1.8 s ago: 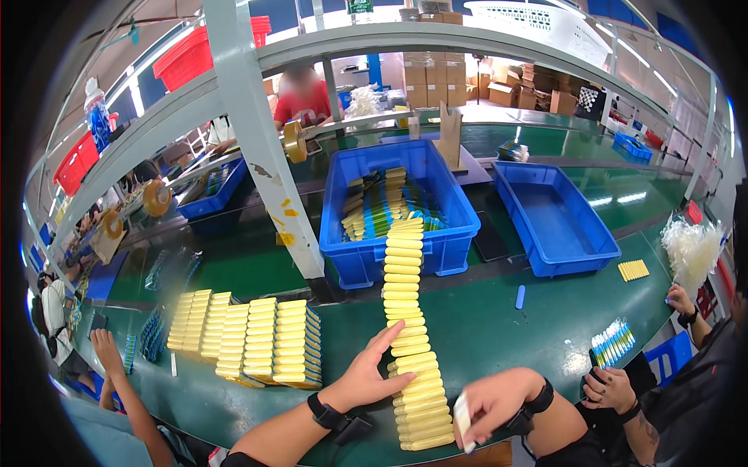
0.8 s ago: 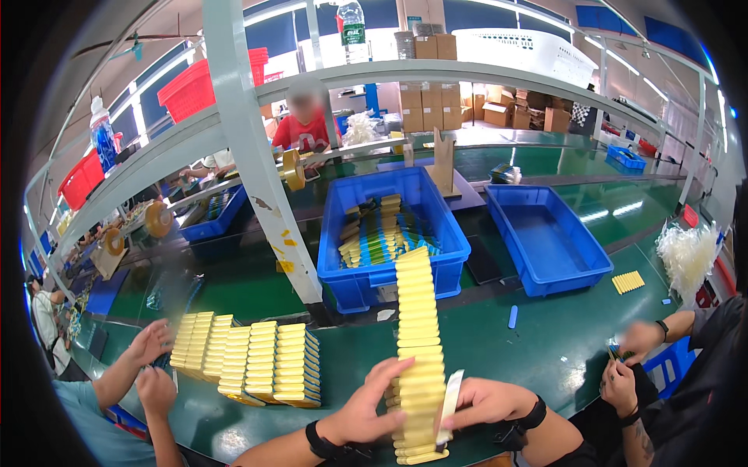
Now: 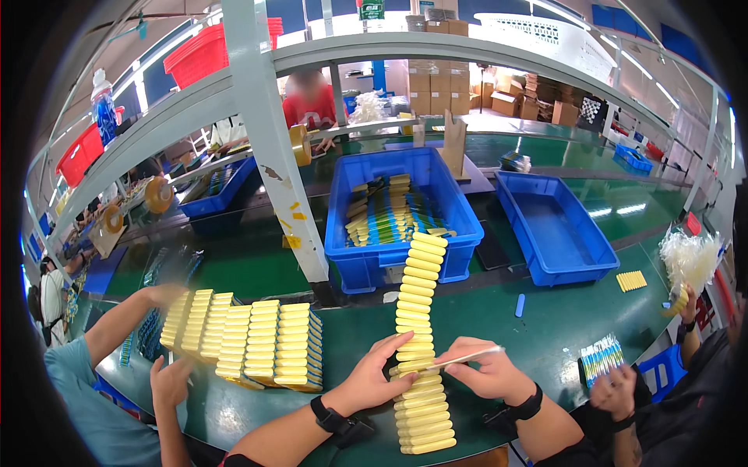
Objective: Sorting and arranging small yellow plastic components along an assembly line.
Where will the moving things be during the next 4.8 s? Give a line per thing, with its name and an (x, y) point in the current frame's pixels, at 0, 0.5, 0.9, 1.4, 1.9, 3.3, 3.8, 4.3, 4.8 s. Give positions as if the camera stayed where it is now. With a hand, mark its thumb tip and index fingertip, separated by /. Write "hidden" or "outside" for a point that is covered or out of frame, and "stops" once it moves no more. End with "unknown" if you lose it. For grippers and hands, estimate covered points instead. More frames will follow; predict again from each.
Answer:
white utility knife: (470, 356) (481, 336) (453, 421) (462, 432) (441, 377) (446, 423) (456, 433) (446, 377) (466, 371)
strip of yellow plastic pieces: (415, 321) (413, 288) (426, 334) (411, 333) (406, 326) (416, 381) (417, 380) (416, 367) (430, 365)
left hand: (413, 377)/(410, 333) (412, 376)/(409, 328) (419, 387)/(425, 335) (416, 380)/(411, 331) (415, 379)/(411, 323) (418, 389)/(417, 331) (416, 387)/(412, 335) (420, 390)/(414, 325) (422, 409)/(423, 343)
right hand: (447, 374)/(435, 372) (457, 351)/(450, 347) (450, 438)/(443, 446) (464, 448)/(464, 452) (430, 379)/(415, 368) (448, 442)/(447, 448) (460, 448)/(466, 452) (438, 372)/(425, 365) (453, 391)/(440, 394)

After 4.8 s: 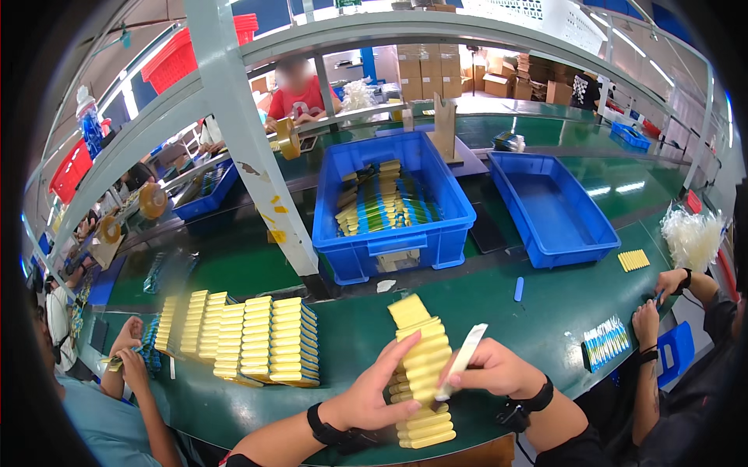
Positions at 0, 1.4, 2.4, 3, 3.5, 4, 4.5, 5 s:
white utility knife: (463, 361) (465, 338) (460, 402) (427, 349) (474, 308) (411, 281) stops
strip of yellow plastic pieces: (425, 356) (407, 328) (421, 392) (417, 400) (406, 375) stops
left hand: (420, 401)/(418, 333) (414, 374)/(405, 323) (416, 397)/(411, 353) (398, 383)/(389, 347) (385, 373)/(383, 342) (407, 250)/(402, 228) (354, 178)/(348, 169) (340, 159)/(338, 157)
right hand: (451, 382)/(438, 385) (449, 343)/(442, 338) (459, 419)/(456, 426) (416, 350)/(399, 346) (465, 308)/(450, 305) (397, 288)/(393, 290) (395, 290)/(388, 292) (392, 288)/(386, 295)

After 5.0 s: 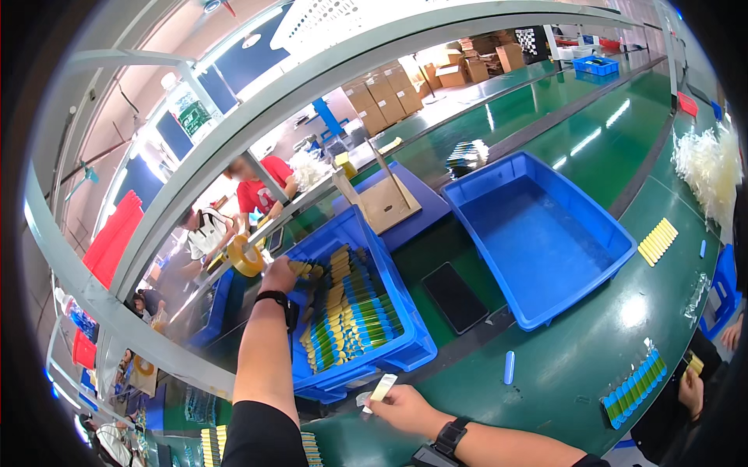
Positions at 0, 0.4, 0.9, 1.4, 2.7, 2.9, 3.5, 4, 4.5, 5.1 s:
blue, green and yellow plastic strips: (332, 298) (285, 260) (334, 304) (311, 297) (299, 285) (326, 289) (342, 285) (295, 249) (317, 263) (342, 292)
left hand: (289, 268)/(288, 264) (253, 226)/(250, 216) (302, 315)/(312, 288) (281, 286)/(283, 276) (274, 278)/(271, 262) (312, 294)/(303, 270) (334, 258)/(330, 251) (261, 209)/(256, 198) (311, 254)/(302, 226) (340, 270)/(341, 249)

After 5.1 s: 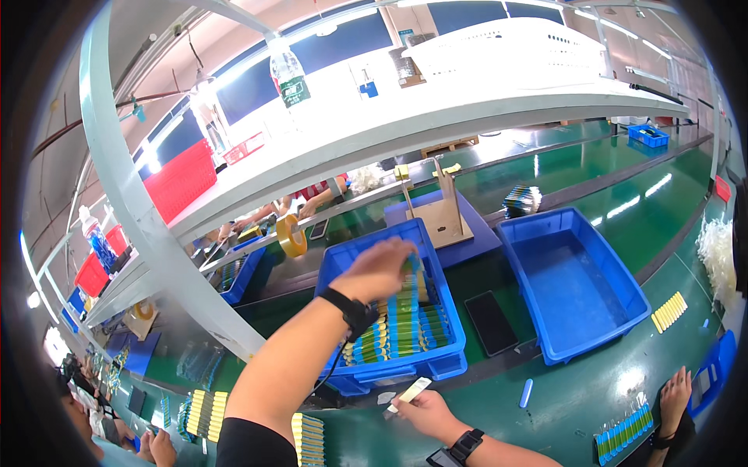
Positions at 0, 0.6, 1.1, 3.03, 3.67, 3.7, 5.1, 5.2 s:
blue, green and yellow plastic strips: (404, 294) (389, 252) (407, 312) (393, 295) (400, 308) (400, 308) (380, 257) (397, 249)
left hand: (404, 274)/(409, 256) (366, 218)/(369, 198) (403, 331)/(417, 305) (387, 297)/(392, 273) (420, 298)/(417, 283) (418, 293)/(415, 279) (360, 234)/(371, 222) (375, 235)/(388, 221)

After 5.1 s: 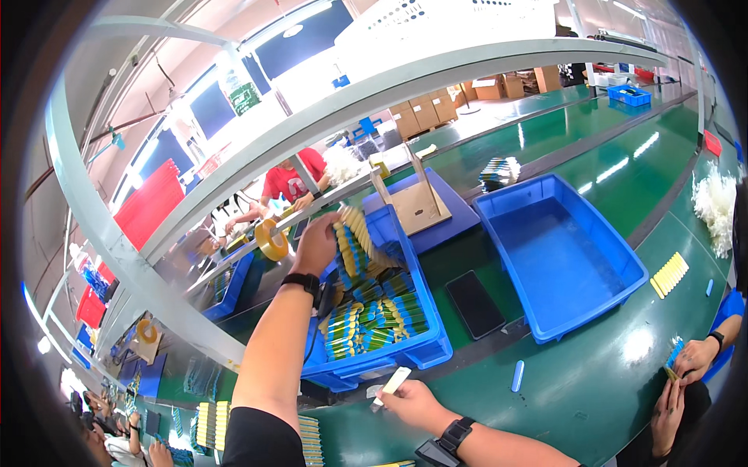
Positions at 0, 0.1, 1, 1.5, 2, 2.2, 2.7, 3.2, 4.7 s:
blue, green and yellow plastic strips: (354, 250) (370, 239) (335, 278) (330, 244) (337, 280) (317, 272) (357, 324) (357, 322) (375, 316)
left hand: (331, 229)/(340, 215) (346, 229)/(357, 213) (316, 269)/(318, 263) (309, 232)/(302, 218) (303, 252)/(302, 233) (292, 240)/(290, 223) (314, 342)/(320, 307) (328, 324)/(329, 311) (367, 341)/(364, 282)

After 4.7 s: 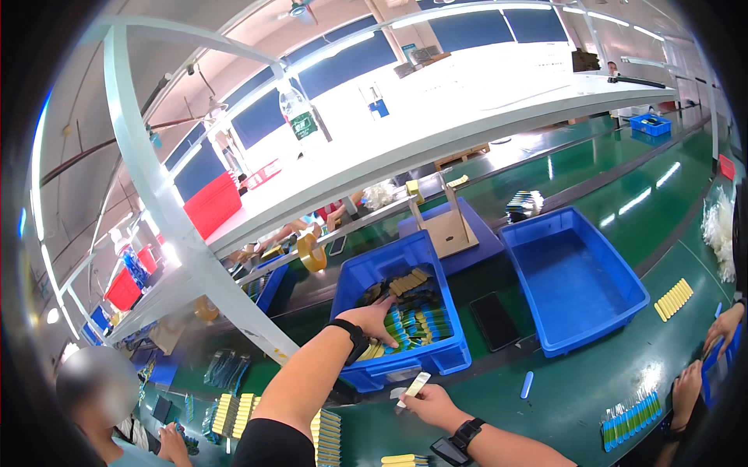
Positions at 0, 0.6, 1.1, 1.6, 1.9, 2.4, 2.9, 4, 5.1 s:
white utility knife: (414, 389) (413, 388) (419, 386) (432, 384) (461, 409) (480, 417) stops
blue, green and yellow plastic strips: (403, 327) (388, 321) (350, 310) (288, 454) (318, 456) (338, 419) (366, 405) (313, 397) (370, 380)
left hand: (395, 348)/(396, 296) (379, 317)/(379, 295) (313, 295)/(324, 268) outside outside outside/(347, 463) outside/(360, 462) outside/(359, 447) (368, 449)/(356, 438)
right hand: (402, 398)/(397, 395) (399, 396)/(395, 395) (404, 396)/(399, 395) (426, 394)/(434, 392) (471, 408)/(467, 403) (418, 378)/(415, 364) (363, 334)/(359, 313) (344, 376)/(295, 356) (412, 263)/(413, 253)

